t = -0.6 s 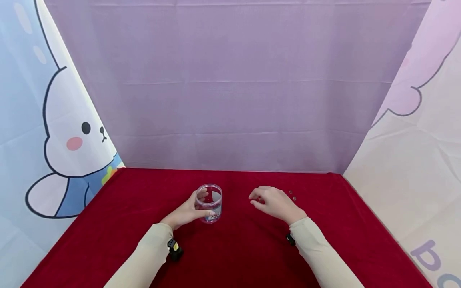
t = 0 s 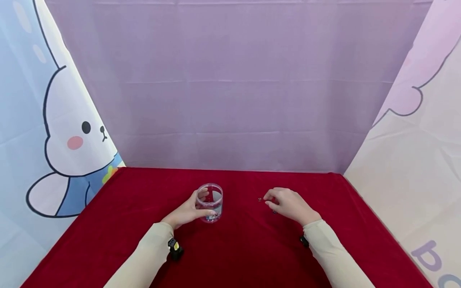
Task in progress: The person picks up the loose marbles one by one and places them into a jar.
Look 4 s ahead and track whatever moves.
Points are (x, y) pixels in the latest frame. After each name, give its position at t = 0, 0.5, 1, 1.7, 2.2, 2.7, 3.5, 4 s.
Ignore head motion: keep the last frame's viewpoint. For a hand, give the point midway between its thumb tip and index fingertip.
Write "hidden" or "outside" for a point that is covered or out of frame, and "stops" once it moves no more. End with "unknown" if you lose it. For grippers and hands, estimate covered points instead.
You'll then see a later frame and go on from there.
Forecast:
dark green glass marble: (274, 211) (274, 211) (274, 211) (274, 211) (275, 211) (275, 212) (272, 207) (267, 203)
right hand: (265, 204) (272, 207) (273, 211) (272, 215) (272, 215) (274, 214) (270, 210) (265, 206)

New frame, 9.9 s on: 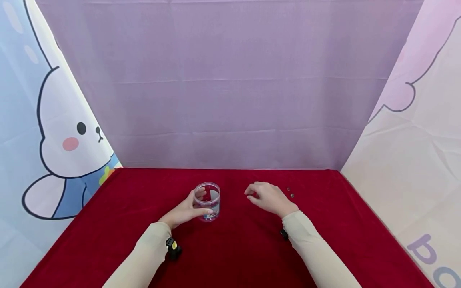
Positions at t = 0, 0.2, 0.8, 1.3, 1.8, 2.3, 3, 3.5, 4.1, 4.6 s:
right hand: (246, 198) (252, 198) (267, 202) (277, 203) (283, 204) stops

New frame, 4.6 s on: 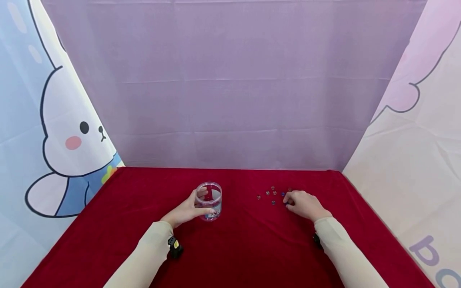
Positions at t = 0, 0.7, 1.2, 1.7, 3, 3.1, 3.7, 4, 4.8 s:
blue glass marble: (287, 203) (284, 200) (281, 197) (274, 195) (244, 191) (242, 190) (233, 189) (227, 188) hidden
right hand: (285, 206) (282, 202) (279, 200) (271, 198) (242, 193) (239, 193) (229, 192) (223, 191) unknown

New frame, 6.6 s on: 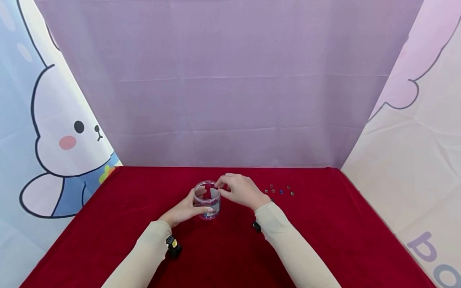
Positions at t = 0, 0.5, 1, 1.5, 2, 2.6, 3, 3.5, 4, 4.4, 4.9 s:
right hand: (216, 191) (226, 191) (237, 190) (251, 191) (263, 195) (269, 198) (272, 199) stops

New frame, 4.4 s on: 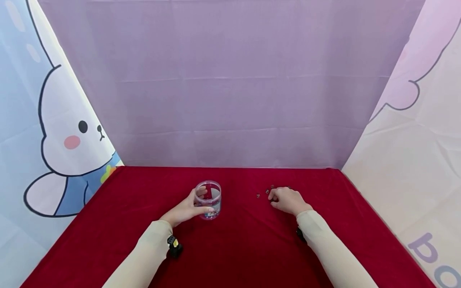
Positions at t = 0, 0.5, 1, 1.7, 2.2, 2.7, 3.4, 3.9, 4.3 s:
teal glass marble: (272, 201) (273, 200) (271, 201) (266, 197) (259, 195) (250, 191) (239, 189) (231, 188) (224, 188)
right hand: (269, 203) (270, 203) (269, 203) (264, 199) (257, 197) (247, 193) (237, 192) (228, 190) (221, 190)

